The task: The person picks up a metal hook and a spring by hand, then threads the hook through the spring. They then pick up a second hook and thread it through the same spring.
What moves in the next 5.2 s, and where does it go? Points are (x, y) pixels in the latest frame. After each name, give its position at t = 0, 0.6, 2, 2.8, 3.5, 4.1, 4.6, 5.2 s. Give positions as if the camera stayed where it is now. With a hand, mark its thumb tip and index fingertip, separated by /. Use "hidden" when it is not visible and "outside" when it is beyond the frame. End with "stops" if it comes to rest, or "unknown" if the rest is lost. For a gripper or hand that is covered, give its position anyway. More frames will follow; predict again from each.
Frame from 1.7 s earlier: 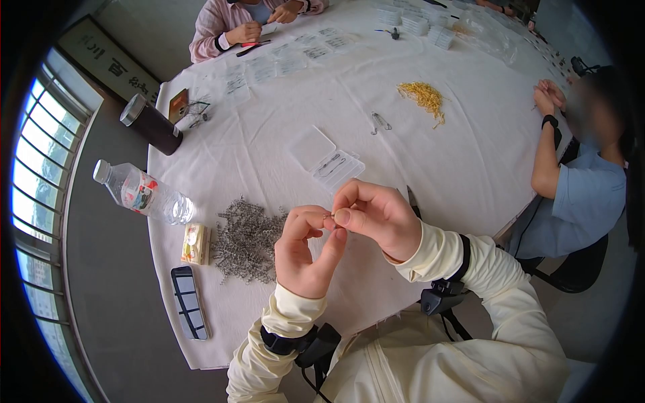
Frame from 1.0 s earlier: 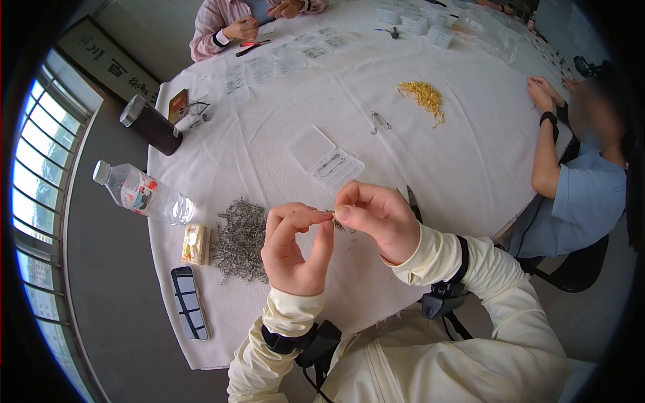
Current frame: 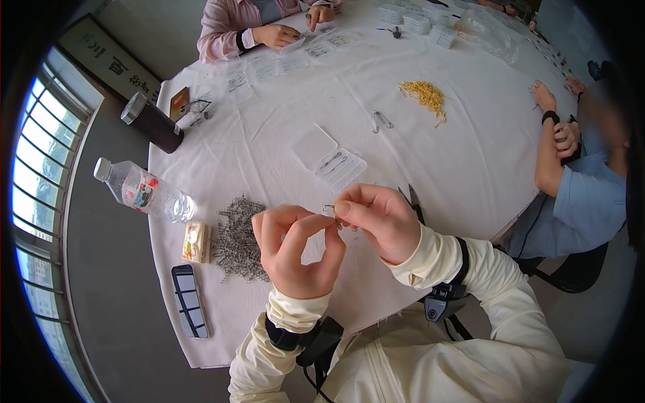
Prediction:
left hand: (324, 230)/(325, 223) (327, 226)/(328, 223) (333, 227)/(325, 222) (330, 225)/(325, 215) (328, 222)/(319, 220) (316, 221)/(311, 217) (318, 216)/(314, 211) (342, 224)/(332, 214)
right hand: (341, 209)/(330, 210) (339, 211)/(334, 209) (352, 197)/(341, 196) (354, 198)/(345, 195) (351, 202)/(342, 198) (353, 200)/(346, 198) (352, 205)/(349, 197) (345, 213)/(345, 208)

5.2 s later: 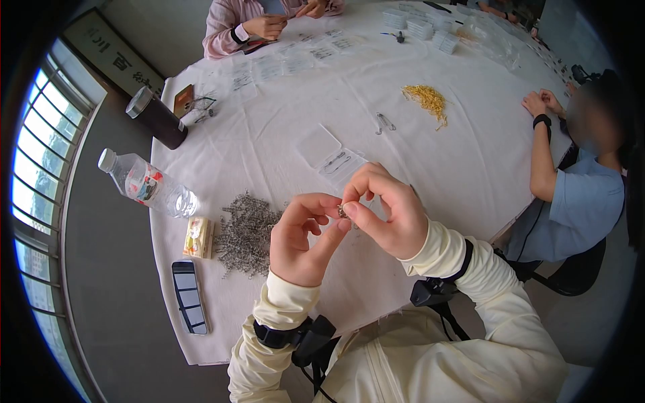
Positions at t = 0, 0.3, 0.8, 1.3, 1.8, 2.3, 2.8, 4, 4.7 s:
left hand: (347, 219)/(338, 209) (340, 219)/(333, 210) (337, 217)/(328, 212) (336, 221)/(332, 215) (339, 222)/(334, 219) (337, 218)/(328, 215) (338, 220)/(328, 217) (350, 230)/(341, 217) (337, 232)/(327, 224)
right hand: (350, 208)/(351, 204) (353, 208)/(354, 203) (355, 210)/(355, 205) (354, 211)/(353, 207) (355, 207)/(354, 200) (352, 211)/(348, 193) (350, 223)/(345, 200) (355, 211)/(350, 187) (352, 227)/(354, 209)

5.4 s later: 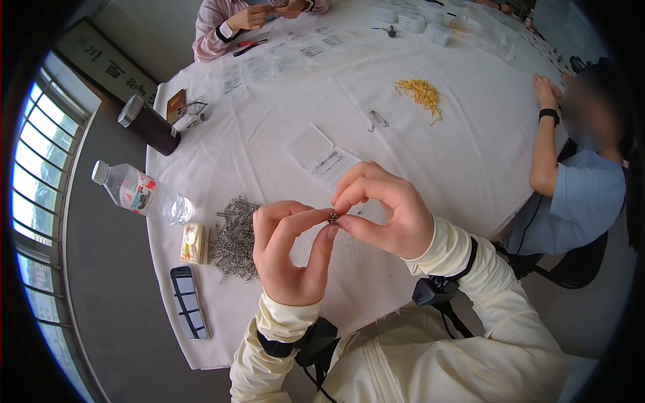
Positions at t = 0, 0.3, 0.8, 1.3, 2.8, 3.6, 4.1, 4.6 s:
metal hooks with spring: (333, 218) (332, 219) (319, 215) (307, 214) (322, 233) (309, 244) (305, 239) (306, 238)
metal hooks with spring: (377, 120) (377, 120) (374, 118) (347, 145) (330, 221) (318, 239) (315, 235) (343, 181)
left hand: (329, 229)/(324, 213) (329, 227)/(320, 217) (319, 225)/(308, 217) (308, 220)/(301, 207) (325, 248)/(312, 227) (315, 247)/(307, 238) (310, 242)/(306, 235) (309, 242)/(306, 233)
right hand: (345, 223)/(344, 214) (348, 219)/(345, 210) (379, 116)/(380, 105) (351, 158)/(351, 138) (345, 250)/(343, 206) (332, 258)/(328, 235) (328, 256)/(323, 236) unknown

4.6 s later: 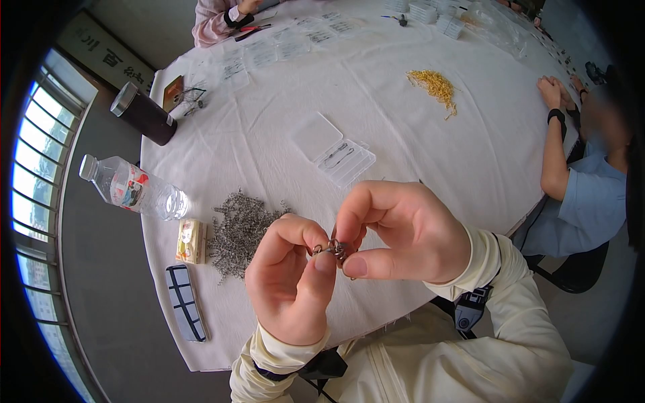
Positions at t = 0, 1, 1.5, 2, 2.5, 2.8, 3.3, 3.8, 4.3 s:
metal hooks with spring: (321, 249) (330, 244) (334, 241) (339, 236) (347, 237) stops
metal hooks with spring: (363, 188) (385, 124) (388, 130) (392, 138) stops
left hand: (325, 253)/(321, 242) (341, 262)/(313, 235) (342, 259)/(312, 237) (340, 245)/(318, 231) (342, 248)/(326, 232) (344, 246)/(323, 228) (343, 245)/(323, 233) (334, 242)/(324, 235) (331, 247)/(322, 234)

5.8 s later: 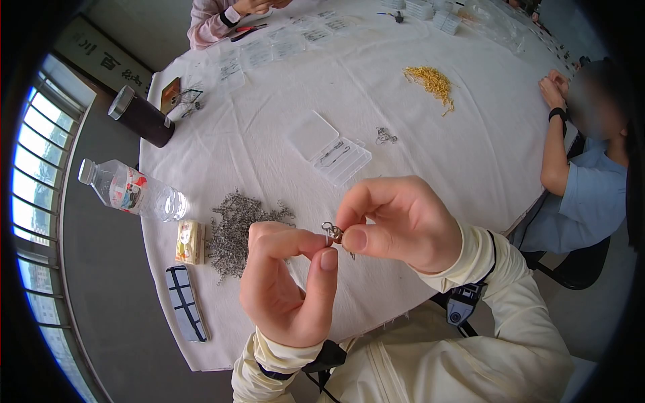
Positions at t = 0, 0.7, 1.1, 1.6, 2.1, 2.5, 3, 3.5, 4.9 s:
metal hooks with spring: (334, 233) (327, 156) (324, 158) (324, 172) (327, 207) (327, 227) (327, 229) (325, 224) (308, 220)
left hand: (329, 251)/(315, 244) (356, 226)/(339, 220) (423, 270)/(411, 247) (402, 254)/(393, 241) (329, 224)/(317, 207) (330, 238)/(318, 225) (314, 234)/(312, 222) (316, 229)/(308, 221) (281, 220)/(291, 212)
right hand: (347, 242)/(339, 236) (332, 165)/(330, 162) (333, 166)/(329, 162) (331, 175)/(326, 168) (339, 212)/(332, 206) (343, 230)/(341, 226) (349, 227)/(352, 224) (346, 227)/(350, 224) (341, 225)/(343, 216)

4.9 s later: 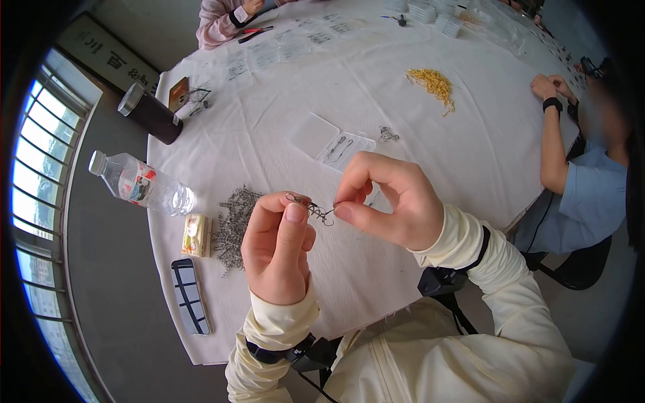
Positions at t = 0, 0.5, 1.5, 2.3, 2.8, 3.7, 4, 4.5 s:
right hand: (344, 214)/(347, 205) (338, 227)/(339, 217) (342, 214)/(342, 208) (342, 217)/(344, 213) (340, 219)/(339, 215) (344, 203)/(349, 197) (342, 208)/(342, 198) (346, 211)/(344, 203)

